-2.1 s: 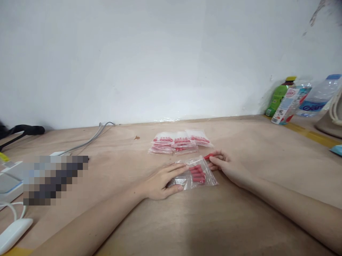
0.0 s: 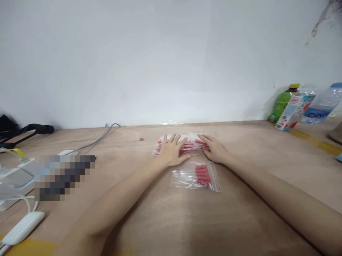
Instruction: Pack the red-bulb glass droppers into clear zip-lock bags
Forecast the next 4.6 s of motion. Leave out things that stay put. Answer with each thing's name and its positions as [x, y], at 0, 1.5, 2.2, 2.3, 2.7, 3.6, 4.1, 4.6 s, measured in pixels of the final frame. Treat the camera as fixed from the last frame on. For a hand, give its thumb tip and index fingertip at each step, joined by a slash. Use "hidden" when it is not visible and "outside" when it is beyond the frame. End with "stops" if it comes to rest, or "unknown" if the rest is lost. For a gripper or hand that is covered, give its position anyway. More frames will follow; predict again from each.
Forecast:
clear zip bag of droppers: [196, 176] [192, 165] [185, 150] [185, 150] [187, 149] stops
clear zip bag of droppers: [199, 140] [214, 140] stops
clear zip bag of droppers: [163, 142] [138, 146] stops
clear zip bag of droppers: [159, 151] [134, 156] stops
left hand: [188, 156]/[186, 140] [175, 153]/[173, 152] [184, 159]/[187, 154] [184, 160]/[187, 153] [179, 159]/[181, 158] [192, 156]/[192, 155] [192, 155]/[191, 156] [183, 156]/[181, 157]
right hand: [205, 149]/[198, 136] [207, 168]/[197, 164] [201, 160]/[198, 158] [201, 158]/[199, 158] [202, 154]/[200, 157] [196, 153]/[196, 155] [197, 153]/[198, 156] [201, 152]/[200, 155]

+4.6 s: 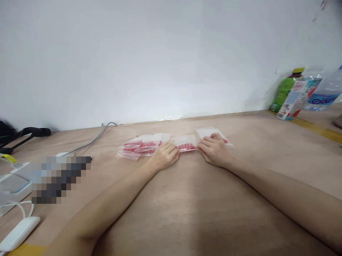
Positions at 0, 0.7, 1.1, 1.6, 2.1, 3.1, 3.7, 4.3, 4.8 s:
clear zip bag of droppers: [185, 144] [189, 140] [225, 135] [228, 138] stops
clear zip bag of droppers: [212, 134] [212, 134] [208, 139] [191, 142] [187, 143] [184, 141] [184, 142] [185, 144] [191, 141]
left hand: [180, 153]/[179, 154] [186, 156]/[186, 148] [208, 150]/[210, 142] [187, 150]/[192, 149] [179, 152]/[180, 152] [189, 151]/[191, 150] [185, 150]/[185, 152] [173, 152]/[173, 154] [183, 155]/[181, 142]
right hand: [199, 148]/[199, 150] [203, 142]/[196, 142] [240, 140]/[235, 137] [209, 157]/[208, 148] [199, 148]/[201, 151] [194, 149]/[194, 151] [196, 149]/[196, 151] [200, 147]/[199, 150] [202, 143]/[196, 142]

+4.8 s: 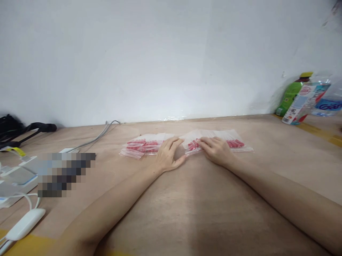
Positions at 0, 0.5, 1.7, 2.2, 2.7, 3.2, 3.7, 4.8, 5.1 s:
clear zip bag of droppers: [193, 142] [227, 139] [235, 140] [235, 140] [235, 140] [235, 140] [235, 140] hidden hidden
clear zip bag of droppers: [208, 134] [208, 140] [186, 140] [185, 139] [187, 140] [189, 142] [190, 143] [245, 140] [250, 141]
clear zip bag of droppers: [154, 141] [154, 141] [154, 141] [154, 141] [154, 141] [154, 141] [154, 141] [165, 140] [189, 145]
left hand: [185, 155]/[184, 142] [209, 152]/[212, 142] [191, 152]/[193, 149] [194, 149]/[194, 150] [193, 149]/[192, 150] [181, 149]/[180, 151] [183, 151]/[184, 150] [170, 146]/[174, 143] [194, 154]/[197, 147]
right hand: [205, 145]/[198, 143] [238, 149]/[235, 144] [201, 147]/[200, 149] [199, 148]/[200, 150] [200, 148]/[200, 150] [205, 146]/[204, 149] [201, 150]/[200, 148] [264, 143]/[261, 147] [257, 148]/[258, 142]

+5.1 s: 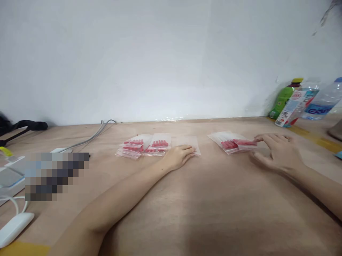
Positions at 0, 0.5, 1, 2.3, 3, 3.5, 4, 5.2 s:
clear zip bag of droppers: [246, 142] [258, 146] stops
clear zip bag of droppers: [186, 146] [185, 144] [187, 144] [189, 145] [191, 145] [231, 139] [233, 141] [233, 141]
clear zip bag of droppers: [161, 142] [161, 142] [161, 142] [161, 142] [160, 140] [164, 142] [187, 144] [186, 142]
left hand: [192, 155]/[195, 148] [190, 156]/[192, 147] [188, 152]/[191, 152] [180, 150]/[179, 153] [181, 155]/[180, 145] [173, 153]/[171, 145] [190, 157]/[192, 144] [192, 151]/[194, 150]
right hand: [252, 150]/[253, 144] [199, 152]/[199, 153] [202, 150]/[202, 153] [204, 150]/[205, 153] [203, 147]/[200, 148] [245, 147]/[244, 148] [200, 158]/[200, 152] [199, 149]/[196, 150]

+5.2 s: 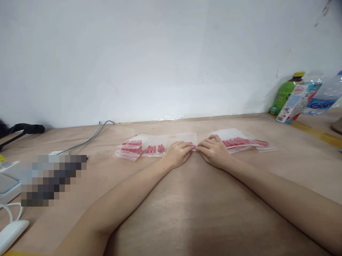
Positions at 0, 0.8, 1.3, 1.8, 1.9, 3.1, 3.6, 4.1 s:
clear zip bag of droppers: [186, 142] [187, 143] [187, 145] [188, 145] [198, 141] [227, 145] stops
clear zip bag of droppers: [155, 146] [155, 146] [155, 146] [151, 145] [153, 145] [181, 144] [182, 143] [183, 142]
left hand: [192, 151]/[194, 149] [189, 150]/[188, 152] [174, 150]/[174, 154] [178, 155]/[176, 146] [172, 152]/[168, 144] [179, 155]/[183, 150] [179, 154]/[183, 149] [188, 152]/[192, 150]
right hand: [199, 148]/[196, 150] [200, 149]/[198, 150] [203, 149]/[200, 151] [201, 147]/[200, 150] [208, 142]/[205, 145] [195, 151]/[191, 153] [197, 149]/[195, 151] [194, 147]/[196, 149]

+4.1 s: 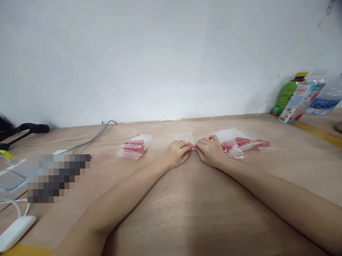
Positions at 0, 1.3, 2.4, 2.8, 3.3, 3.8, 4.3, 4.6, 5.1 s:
clear zip bag of droppers: [184, 142] [185, 143] [228, 143] stops
clear zip bag of droppers: [136, 143] [136, 143] [139, 143] [159, 143] [183, 145] stops
left hand: [190, 151]/[193, 149] [172, 149]/[173, 152] [138, 147]/[143, 139] [163, 146]/[168, 142] [183, 155]/[189, 152] [188, 156]/[191, 155] [189, 155]/[190, 157] [179, 155]/[179, 158] [172, 155]/[169, 158]
right hand: [196, 147]/[197, 149] [200, 147]/[200, 150] [234, 149]/[239, 149] [200, 154]/[200, 151] [197, 152]/[196, 153] [195, 154]/[196, 157] [195, 155]/[196, 157] [198, 154]/[198, 156] [198, 154]/[197, 156]

